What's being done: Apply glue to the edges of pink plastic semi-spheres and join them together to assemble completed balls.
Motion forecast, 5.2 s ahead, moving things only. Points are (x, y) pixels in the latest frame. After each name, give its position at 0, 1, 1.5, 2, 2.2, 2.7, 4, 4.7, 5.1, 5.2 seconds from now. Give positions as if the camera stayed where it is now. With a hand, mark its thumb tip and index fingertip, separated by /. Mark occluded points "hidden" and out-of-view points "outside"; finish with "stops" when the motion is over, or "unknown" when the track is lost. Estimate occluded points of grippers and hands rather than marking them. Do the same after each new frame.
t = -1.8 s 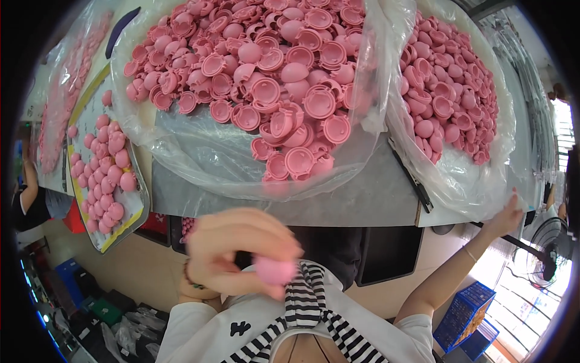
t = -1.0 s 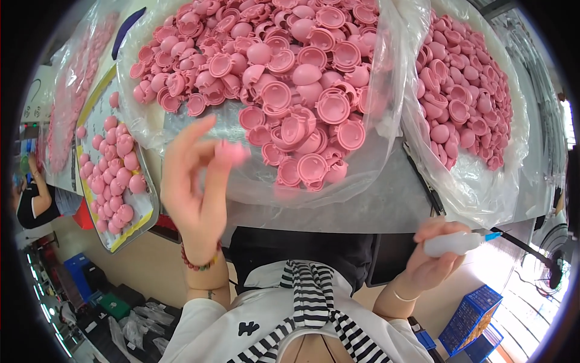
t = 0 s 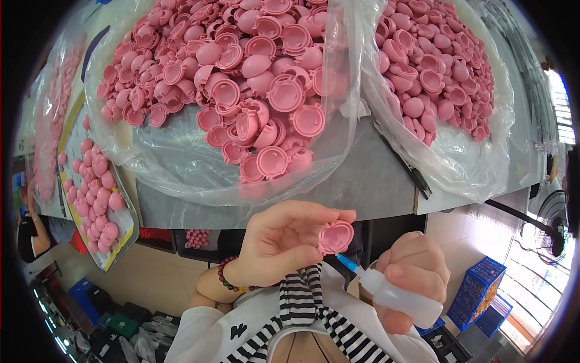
glue bottle with blue nozzle: (399, 296) (406, 275) (502, 212) (519, 180) (512, 168) (512, 168) (512, 168) (527, 194) (446, 214) (436, 219)
pink rimmed half-shell: (335, 237) (331, 235) (327, 238) (337, 240) (352, 251) (339, 241) (325, 262) (114, 207) hidden hidden
pink domed half-shell: hidden hidden hidden hidden (474, 131) (371, 186) (327, 260) (117, 206) hidden hidden
left hand: (322, 261)/(327, 210) (317, 255)/(323, 214) (308, 247)/(324, 203) (321, 264)/(325, 222) (329, 268)/(337, 228) (319, 262)/(325, 217) (323, 291)/(338, 243) (123, 220)/(113, 196) (210, 153)/(207, 131) (218, 154)/(213, 134)
right hand: (378, 341)/(389, 266) (397, 316)/(399, 241) (505, 217)/(514, 204) (517, 173)/(529, 181) (470, 132)/(483, 126) (378, 201)/(384, 177) (516, 185)/(521, 188) (526, 181)/(525, 177) (448, 230)/(445, 193) (439, 236)/(428, 199)

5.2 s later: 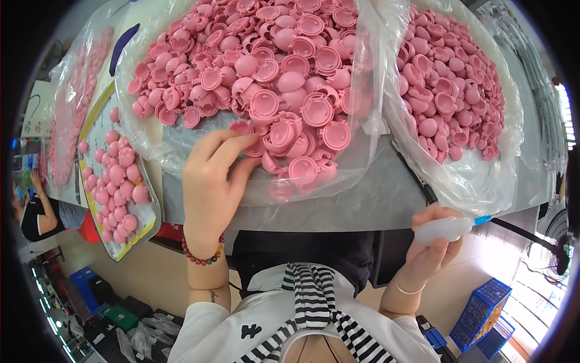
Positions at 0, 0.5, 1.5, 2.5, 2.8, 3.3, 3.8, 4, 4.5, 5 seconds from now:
glue bottle with blue nozzle: (445, 230) (399, 252) (409, 288) (411, 283) (482, 246) (521, 193) (520, 185) stops
pink rimmed half-shell: (254, 145) (353, 233) (349, 240) (342, 238) (346, 235) (351, 249) (355, 249) (353, 250) (342, 230) (353, 237)
pink domed half-shell: hidden hidden hidden hidden hidden hidden (482, 173) (379, 202) (375, 211) (358, 237)
left hand: (249, 158)/(247, 139) (338, 247)/(354, 233) (332, 262)/(348, 223) (330, 263)/(337, 223) (328, 258)/(337, 211) (328, 274)/(334, 230) (335, 272)/(337, 225) (330, 274)/(342, 228) (333, 254)/(336, 215) (345, 252)/(351, 220)
right hand: (447, 246)/(439, 212) (388, 276)/(376, 238) (398, 335)/(399, 263) (411, 322)/(402, 259) (488, 267)/(499, 232) (520, 188)/(531, 195) (471, 180)/(476, 178) (385, 207)/(394, 202) (379, 224)/(390, 202) (357, 242)/(370, 225)

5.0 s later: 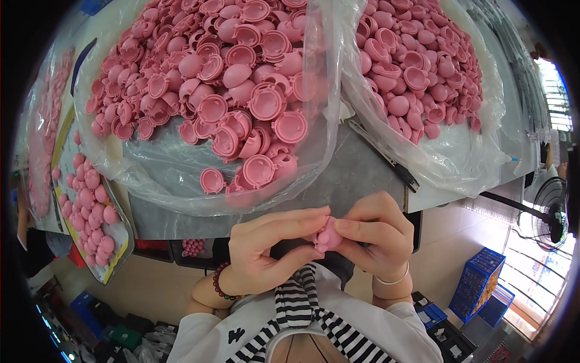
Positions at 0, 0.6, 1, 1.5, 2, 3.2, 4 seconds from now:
glue bottle with blue nozzle: (504, 160) (504, 160) (504, 160) (520, 171) (382, 181) (387, 255) (403, 279)
pink rimmed half-shell: (324, 236) (314, 248) (284, 257) (282, 264) (271, 262) hidden hidden
pink domed half-shell: (330, 234) (316, 248) (284, 257) (282, 264) (271, 262) hidden hidden
pink rimmed half-shell: (212, 181) (212, 181) (212, 181) (212, 181) (212, 181) (312, 242) (314, 238)
left hand: (319, 251)/(320, 218) (319, 278)/(324, 231) (245, 281)/(302, 228) (282, 301)/(287, 247) (291, 288)/(277, 250) (310, 262)/(322, 249) (303, 263)/(310, 219)
right hand: (331, 238)/(340, 221) (341, 256)/(341, 253) (508, 174)/(515, 181) (514, 161)/(514, 157) (371, 192)/(373, 170) (379, 279)/(351, 239) (377, 305)/(393, 255)

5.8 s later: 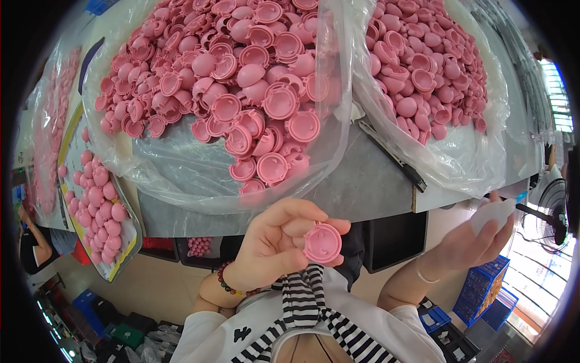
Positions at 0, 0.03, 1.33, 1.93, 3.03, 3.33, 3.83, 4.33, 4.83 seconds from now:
glue bottle with blue nozzle: (494, 214) (501, 208) (510, 160) (510, 160) (510, 160) (510, 160) (510, 160) (510, 160) (507, 147)
pink rimmed half-shell: (322, 243) (322, 244) (325, 245) (329, 251) (322, 238) (332, 236) (325, 250) (304, 258) (300, 255)
pink domed half-shell: hidden hidden hidden (477, 92) (337, 238) (338, 234) (326, 250) (303, 258) (299, 256)
left hand: (304, 266)/(310, 213) (306, 263)/(312, 212) (320, 269)/(320, 229) (321, 273)/(323, 234) (318, 251)/(317, 215) (327, 253)/(329, 219) (332, 273)/(334, 233) (265, 284)/(317, 247) (294, 291)/(313, 247)
right hand: (495, 233)/(505, 209) (505, 218)/(514, 204) (444, 97)/(454, 67) (478, 99)/(479, 90) (336, 235)/(343, 215) (334, 236)/(344, 217) (331, 251)/(338, 247) (511, 171)/(519, 179) (504, 148)/(501, 145)

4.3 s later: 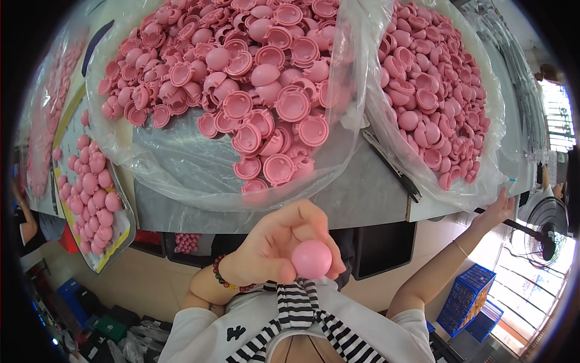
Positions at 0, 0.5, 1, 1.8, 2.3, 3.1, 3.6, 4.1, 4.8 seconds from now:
glue bottle with blue nozzle: (503, 180) (501, 165) (415, 192) (385, 269) (360, 291) (382, 162) (383, 216) (374, 249) (407, 248)
pink rimmed half-shell: (311, 259) (304, 257) (307, 256) (308, 246) (284, 251) (241, 258) hidden hidden hidden
pink domed half-shell: (311, 259) (304, 257) (307, 256) (308, 246) (284, 251) (241, 258) hidden hidden hidden
pink rimmed half-shell: (208, 124) (208, 124) (208, 124) (208, 124) (208, 124) (208, 124) (208, 124) (294, 256) (325, 241)
crumpled white tissue: (356, 119) (356, 119) (356, 119) (328, 231) (323, 232) (355, 125) (360, 125) stops
left hand: (273, 283)/(323, 249) (297, 291)/(319, 248) (315, 294)/(312, 245) (320, 265)/(313, 231) (317, 240)/(320, 215) (259, 279)/(233, 240) (179, 159)/(178, 139) (264, 245)/(278, 232) (310, 247)/(331, 221)
right hand: (503, 188)/(511, 196) (498, 166)/(495, 163) (421, 202)/(401, 171) (396, 285)/(364, 254) (364, 305)/(348, 270) (387, 165)/(381, 133) (402, 224)/(381, 187) (384, 262)/(349, 228) (420, 255)/(411, 205)

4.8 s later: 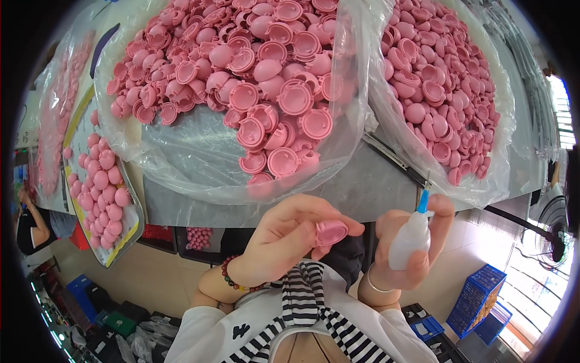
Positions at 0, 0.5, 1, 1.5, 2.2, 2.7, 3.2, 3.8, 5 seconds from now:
glue bottle with blue nozzle: (411, 240) (404, 291) (407, 286) (413, 275) (520, 192) (515, 172) (515, 172) (515, 172) (517, 203)
pink rimmed half-shell: (330, 233) (336, 236) (339, 239) (335, 239) (332, 244) (344, 237) (333, 235) (340, 231) (119, 226)
pink domed half-shell: (455, 177) (455, 177) (455, 177) (455, 177) (455, 177) (471, 170) (390, 188) (346, 228) (124, 227)
left hand: (314, 240)/(336, 213) (324, 262)/(333, 217) (325, 262)/(334, 221) (324, 263)/(331, 223) (316, 265)/(322, 218) (328, 264)/(331, 220) (322, 261)/(322, 215) (337, 255)/(339, 213) (104, 252)/(125, 205)
right hand: (426, 250)/(419, 199) (393, 343)/(398, 267) (388, 337)/(396, 258) (403, 329)/(405, 245) (511, 184)/(524, 190) (459, 177)/(473, 174) (382, 205)/(387, 180) (343, 240)/(352, 216) (520, 200)/(517, 190)

